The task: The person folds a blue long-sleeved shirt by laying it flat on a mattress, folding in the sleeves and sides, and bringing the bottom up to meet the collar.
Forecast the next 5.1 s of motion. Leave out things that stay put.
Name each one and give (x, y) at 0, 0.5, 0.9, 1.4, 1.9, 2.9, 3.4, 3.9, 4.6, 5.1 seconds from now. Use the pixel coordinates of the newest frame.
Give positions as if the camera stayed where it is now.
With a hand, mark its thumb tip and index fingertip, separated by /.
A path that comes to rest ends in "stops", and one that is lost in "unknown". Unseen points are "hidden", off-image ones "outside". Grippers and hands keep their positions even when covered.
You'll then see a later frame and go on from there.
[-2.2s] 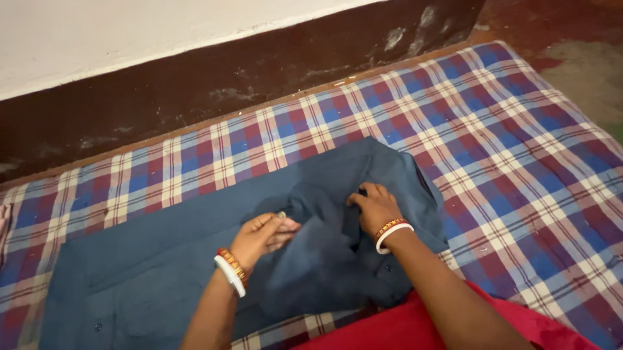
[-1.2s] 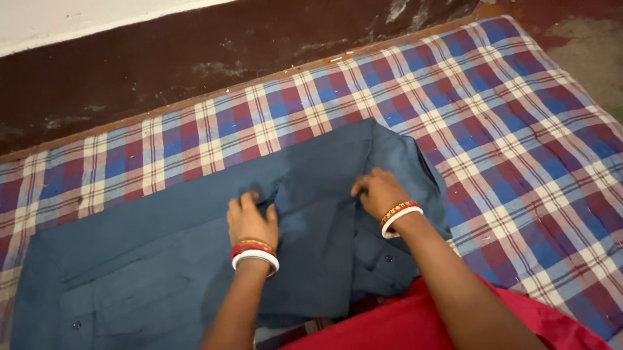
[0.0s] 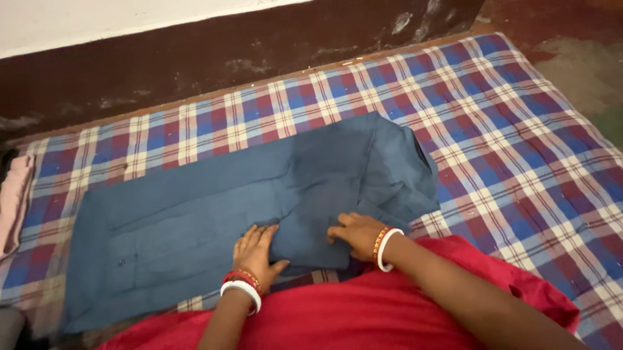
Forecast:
left hand: (285, 262)/(274, 224) (256, 230)/(258, 229) (284, 220)/(258, 199) (301, 214)/(262, 165) (153, 191)/(171, 194) (184, 194)/(184, 207) (280, 209)/(271, 219) (245, 161)/(248, 171) (297, 221)/(299, 232) (199, 205)/(194, 212)
right hand: (357, 253)/(334, 241) (331, 182)/(328, 184) (346, 224)/(362, 213) (286, 152)/(291, 160) (316, 175)/(322, 159) (337, 148)/(341, 147) (360, 155)/(359, 157) (340, 103)/(341, 105) (357, 160)/(360, 159) (335, 160)/(338, 150)

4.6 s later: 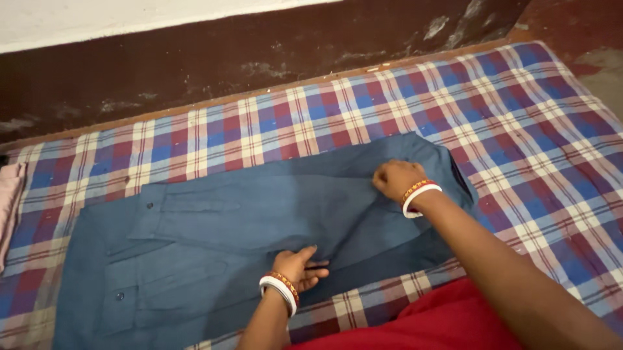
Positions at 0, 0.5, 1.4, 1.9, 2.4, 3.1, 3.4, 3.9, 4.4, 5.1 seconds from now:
blue long-sleeved shirt: (273, 241) (273, 237) (266, 237) (273, 233) (271, 233) (263, 235) (263, 232) (273, 225) stops
left hand: (310, 243)/(312, 254) (202, 224)/(196, 231) (147, 193)/(145, 200) (103, 218)/(93, 217) (95, 222)/(86, 222) (244, 217)/(228, 196) (258, 220)/(239, 199) (320, 230)/(325, 217) (329, 252)/(337, 242) (344, 201)/(333, 171)
right hand: (380, 178)/(381, 175) (355, 177)/(358, 166) (371, 177)/(373, 173) (354, 149)/(357, 149) (360, 136)/(365, 135) (260, 214)/(263, 185) (356, 159)/(359, 144) (358, 144)/(362, 143) (364, 135)/(366, 136) (395, 152)/(394, 147)

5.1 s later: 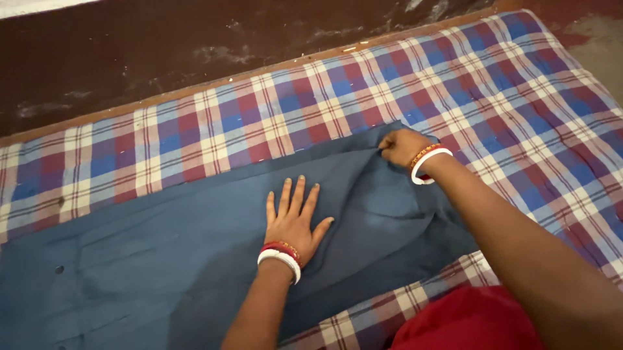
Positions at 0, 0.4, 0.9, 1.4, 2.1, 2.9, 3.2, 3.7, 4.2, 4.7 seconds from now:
blue long-sleeved shirt: (248, 253) (244, 256) (241, 257) (241, 257) (250, 259) (260, 250) (247, 251) (224, 264) (221, 263) (227, 260)
left hand: (329, 219)/(315, 184) (314, 213)/(307, 184) (154, 239)/(127, 221) (150, 237)/(117, 221) (123, 240)/(89, 222) (33, 315)/outside (13, 327)/outside (42, 299)/outside (1, 324)/outside (29, 310)/(3, 300)
right hand: (382, 156)/(380, 149) (304, 202)/(300, 175) (375, 149)/(382, 126) (249, 204)/(257, 173) (255, 201)/(257, 173) (251, 199)/(252, 172) (203, 228)/(208, 195) outside/(49, 310) (63, 287)/(69, 246) (28, 275)/(75, 254)

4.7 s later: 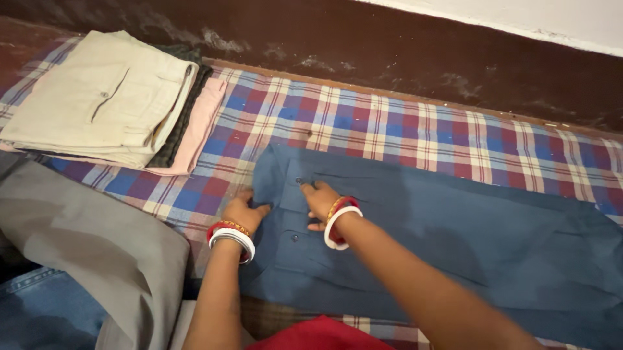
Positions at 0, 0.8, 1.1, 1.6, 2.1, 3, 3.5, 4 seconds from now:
blue long-sleeved shirt: (433, 251) (469, 254) (493, 262) (506, 277) (511, 275) (518, 272) stops
left hand: (269, 206)/(252, 190) (311, 198)/(303, 183) (372, 216)/(362, 186) (426, 248)/(411, 214) (428, 250)/(407, 217) (415, 242)/(400, 211) (401, 191)/(383, 165) (480, 251)/(468, 219)
right hand: (301, 184)/(311, 184) (345, 204)/(337, 203) (424, 219)/(417, 219) (464, 238)/(457, 230) (476, 227)/(479, 211) (486, 254)/(493, 231) stops

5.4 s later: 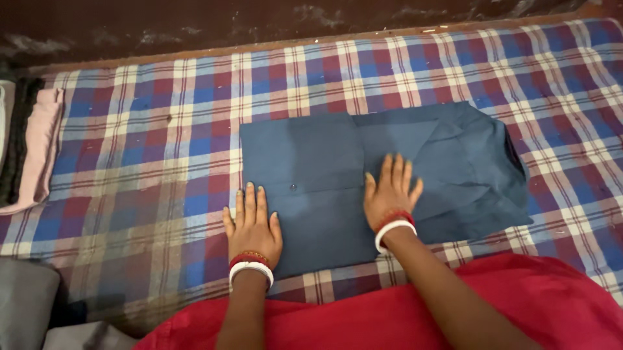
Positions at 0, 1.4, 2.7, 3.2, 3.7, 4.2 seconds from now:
blue long-sleeved shirt: (382, 185) (378, 185) (375, 185) (393, 184) (301, 234) (346, 215)
left hand: (273, 215)/(258, 188) (272, 215)/(256, 187) (235, 186)/(242, 184) (220, 188)/(229, 188) (204, 206)/(211, 204) (312, 228)/(289, 199)
right hand: (370, 175)/(390, 153) (334, 188)/(342, 159) (258, 201)/(273, 175) (279, 173)/(286, 152) (198, 201)/(181, 172) (388, 197)/(387, 174)

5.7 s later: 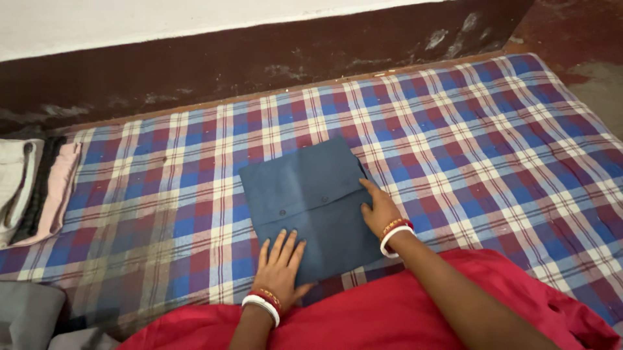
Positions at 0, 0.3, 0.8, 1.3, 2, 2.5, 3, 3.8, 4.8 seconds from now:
blue long-sleeved shirt: (313, 209) (312, 212) (317, 210) (317, 206) (322, 205) (289, 218) (261, 225) (258, 206) (275, 218)
left hand: (312, 290)/(303, 240) (293, 277)/(306, 245) (326, 278)/(309, 234) (309, 247)/(292, 224) (308, 230)/(285, 203) (329, 196)/(295, 173) (253, 194)/(251, 176) (199, 168)/(201, 144) (283, 243)/(263, 217)
right hand: (364, 206)/(362, 179) (367, 207)/(362, 180) (326, 220)/(326, 193) (350, 210)/(356, 182) (368, 188)/(387, 176) (320, 174)/(315, 164) (285, 183)/(260, 157) (295, 155)/(296, 133) (300, 230)/(302, 202)

